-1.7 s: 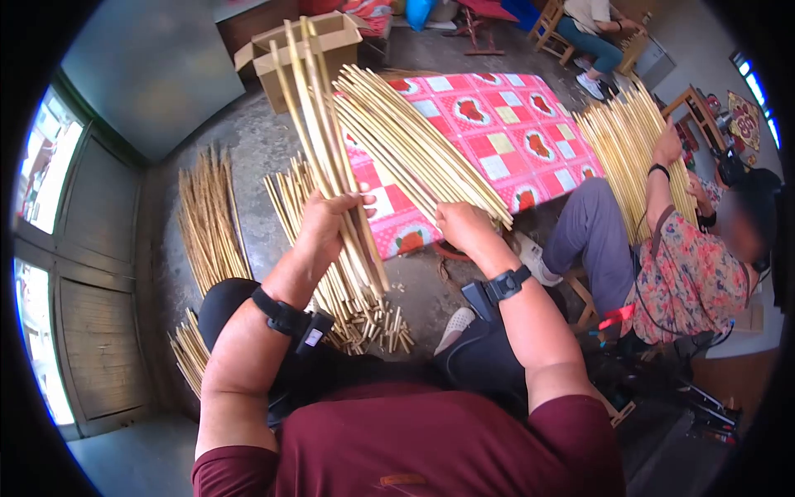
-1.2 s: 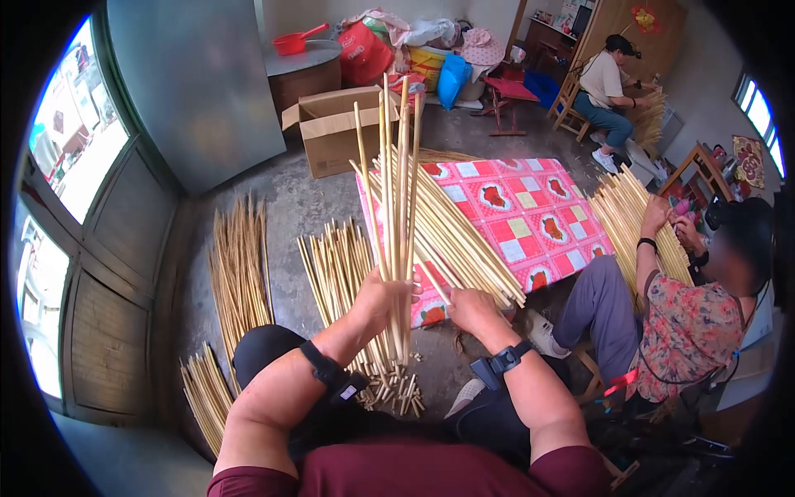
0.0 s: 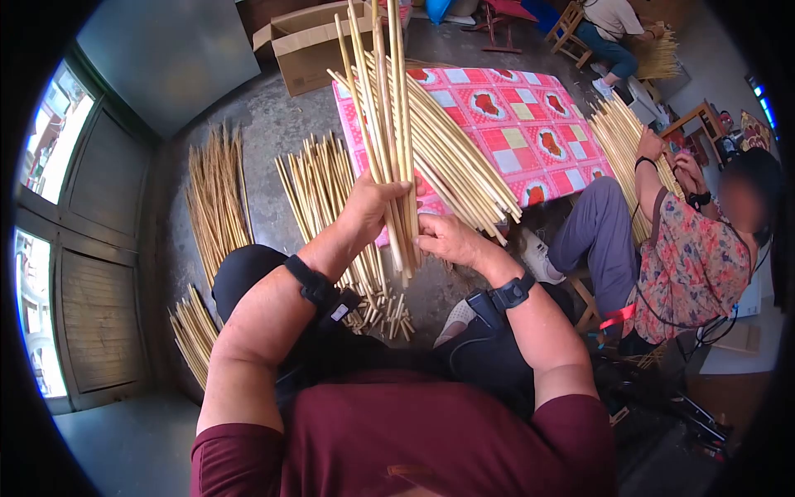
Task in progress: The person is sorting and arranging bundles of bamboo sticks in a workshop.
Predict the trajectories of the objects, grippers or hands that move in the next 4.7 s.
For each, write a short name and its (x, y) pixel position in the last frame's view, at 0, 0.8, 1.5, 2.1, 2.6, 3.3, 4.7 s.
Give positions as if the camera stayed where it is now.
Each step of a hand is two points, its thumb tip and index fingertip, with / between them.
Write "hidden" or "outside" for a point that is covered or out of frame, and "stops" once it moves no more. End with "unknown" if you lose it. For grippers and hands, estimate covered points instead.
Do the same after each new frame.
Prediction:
bundle of bamboo sticks: (386, 143) (390, 127) (281, 185) (328, 234) hidden hidden hidden
left hand: (406, 186)/(407, 168) (422, 162)/(414, 139) (295, 199)/(296, 198) (330, 264)/(313, 250) (317, 230)/(317, 228) (397, 158)/(403, 156) (407, 171)/(387, 159)
right hand: (417, 240)/(416, 238) (458, 188)/(411, 203) (426, 213)/(411, 232) (424, 269)/(419, 273) (510, 161)/(500, 165) (520, 220)/(519, 226) (441, 216)/(446, 217)

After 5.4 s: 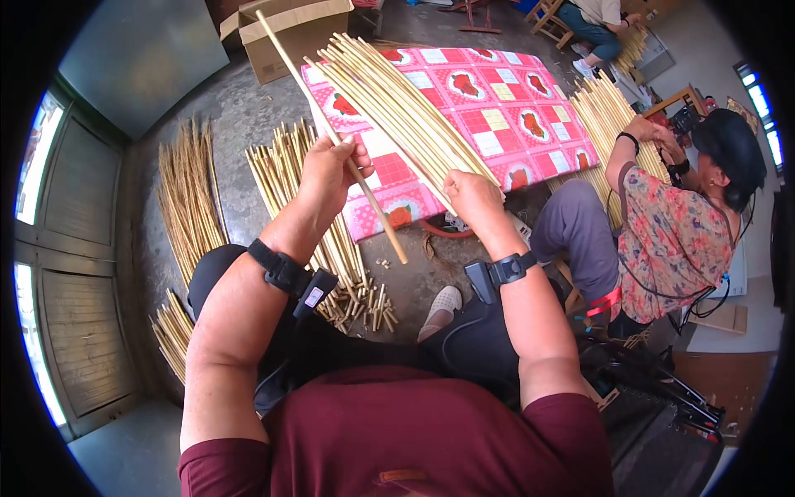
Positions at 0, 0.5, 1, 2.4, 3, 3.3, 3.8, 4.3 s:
bundle of bamboo sticks: (332, 137) (335, 138) (340, 108) (340, 152) (349, 141) (358, 137) (336, 150) (337, 148)
single bamboo stick: hidden (385, 142) (350, 110) hidden hidden hidden hidden hidden
single bamboo stick: hidden hidden hidden (385, 135) (370, 125) (373, 136) hidden hidden
left hand: (351, 136)/(353, 140) (342, 144)/(351, 146) (355, 138)/(358, 132) (355, 148)/(354, 151) (360, 140)/(363, 133) (368, 143)/(367, 133) (350, 151)/(346, 144) (347, 146)/(351, 136)
right hand: (448, 188)/(450, 187) (424, 202)/(431, 204) (403, 224)/(401, 228) (438, 206)/(446, 201) (410, 222)/(406, 230) (413, 220)/(409, 230) (460, 199)/(462, 197) (411, 208)/(413, 217)

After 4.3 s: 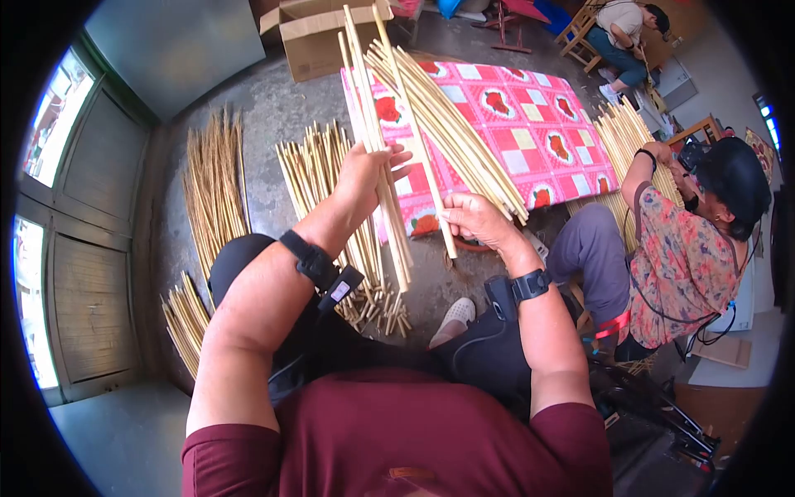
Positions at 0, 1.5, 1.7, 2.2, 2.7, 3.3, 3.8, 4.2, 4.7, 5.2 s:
bundle of bamboo sticks: (378, 149) (377, 151) (377, 161) (378, 161) (373, 150) (389, 111) (414, 134) (421, 158) (415, 154) (302, 194)
single bamboo stick: hidden hidden hidden hidden (415, 133) (404, 107) (432, 127) (436, 157) hidden hidden
left hand: (387, 148)/(392, 140) (390, 145)/(387, 137) (388, 149)/(385, 142) (391, 156)/(389, 146) (388, 156)/(389, 147) (411, 155)/(404, 134) (432, 162)/(429, 142) (432, 148)/(440, 136) (425, 131)/(436, 121) (307, 176)/(306, 181)
right hand: (443, 213)/(444, 222) (485, 188)/(484, 188) (513, 200)/(513, 198) (480, 211)/(491, 202) (438, 205)/(436, 210) (420, 238)/(414, 229) (421, 240)/(403, 235) (427, 219)/(400, 206) (407, 219)/(399, 215) (416, 225)/(406, 216)

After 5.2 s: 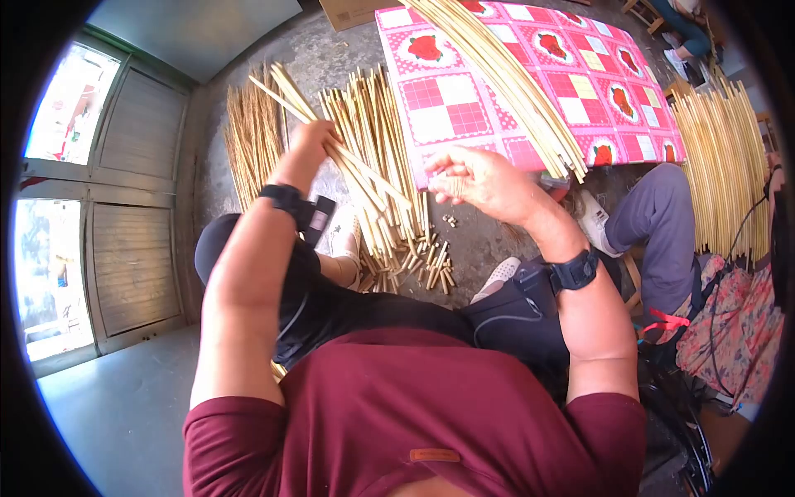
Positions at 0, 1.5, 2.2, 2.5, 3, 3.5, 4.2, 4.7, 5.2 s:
bundle of bamboo sticks: (329, 143) (371, 161) hidden hidden hidden hidden hidden hidden hidden
small bunch of bamboo sticks: hidden hidden hidden hidden (453, 87) (415, 67) (427, 71) (434, 87) (439, 95)
pile of pale bamboo sticks: (507, 75) (507, 75) (507, 75) (507, 75) (507, 75) (507, 75) (476, 24) (473, 32) (476, 41)
left hand: (333, 123)/(333, 130) (350, 121)/(350, 111) (438, 75)/(453, 63) (448, 74)/(453, 66) (452, 105)/(448, 92) (428, 72)/(433, 70) (445, 96)/(452, 91) (445, 93)/(452, 94) (449, 98)/(454, 100)
right hand: (437, 186)/(428, 173) (484, 201)/(483, 184) (567, 131)/(565, 126) (535, 125)/(531, 125) (481, 138)/(483, 142) (534, 90)/(526, 95) (540, 114)/(540, 107) (531, 123)/(535, 117) (528, 123)/(531, 121)

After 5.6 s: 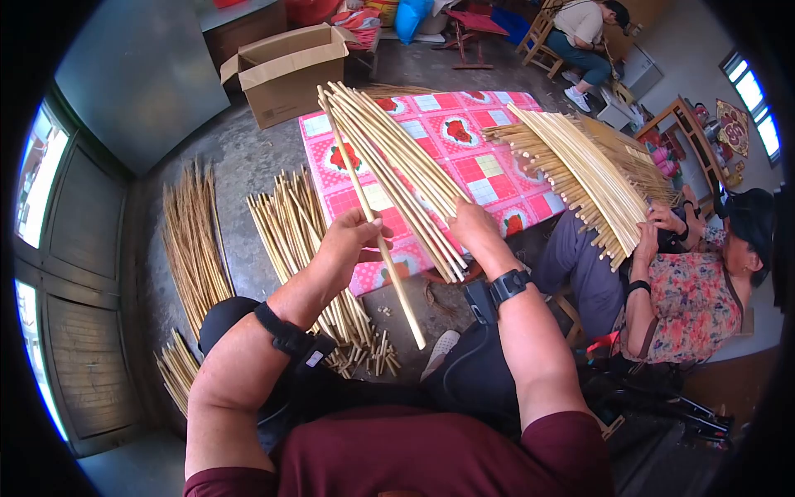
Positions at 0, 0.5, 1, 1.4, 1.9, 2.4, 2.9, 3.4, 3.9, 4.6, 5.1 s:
small bunch of bamboo sticks: (370, 217) (373, 221) (375, 223) (374, 224) (380, 220) (386, 220) (379, 220) (364, 218) (354, 217) (374, 229) (361, 229)
left hand: (379, 219)/(382, 220) (381, 222)/(384, 223) (382, 224)/(387, 224) (382, 226)/(386, 225) (388, 224)/(393, 223) (395, 225)/(400, 224) (387, 224)/(392, 223) (371, 220)/(378, 218) (359, 212)/(366, 210) (384, 235)/(381, 238) (375, 237)/(374, 240)
right hand: (457, 214)/(458, 208) (457, 213)/(455, 212) (466, 212)/(463, 207) (464, 211)/(461, 208) (449, 212)/(452, 207) (440, 201)/(453, 184) unknown

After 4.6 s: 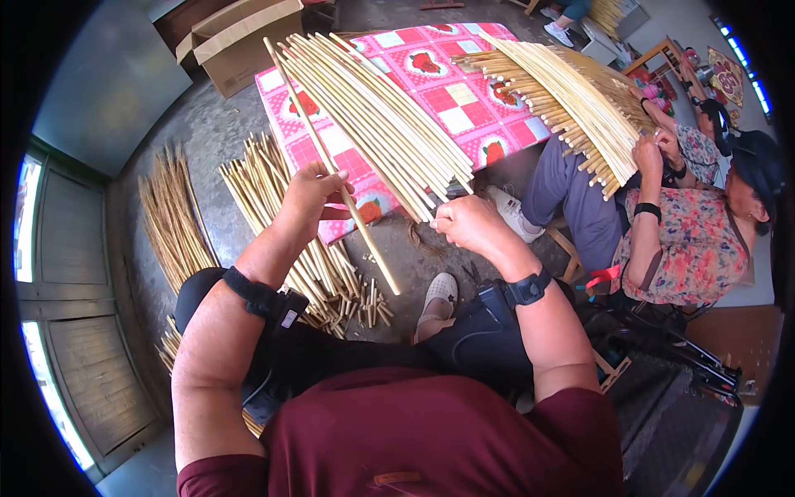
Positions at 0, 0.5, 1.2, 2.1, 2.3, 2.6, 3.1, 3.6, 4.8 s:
small bunch of bamboo sticks: (332, 168) (319, 170) (308, 154) (299, 129) (302, 128) (285, 147) (277, 146) (283, 148) (321, 163)
single bamboo stick: hidden (338, 132) (299, 133) hidden hidden hidden hidden hidden hidden
single bamboo stick: hidden hidden hidden hidden hidden hidden (333, 127) (324, 128) (332, 158)
left hand: (343, 172)/(342, 176) (334, 176)/(335, 180) (323, 163)/(332, 159) (317, 151)/(320, 147) (322, 154)/(326, 147) (306, 152)/(311, 150) (297, 151)/(299, 148) (302, 157)/(306, 156) (326, 155)/(335, 149)
right hand: (437, 221)/(447, 227) (404, 219)/(416, 195) (377, 219)/(379, 222) (370, 259)/(364, 257) (374, 260)/(370, 259) (410, 193)/(409, 199) (400, 205)/(410, 188) (406, 207)/(414, 203) (360, 235)/(365, 245)

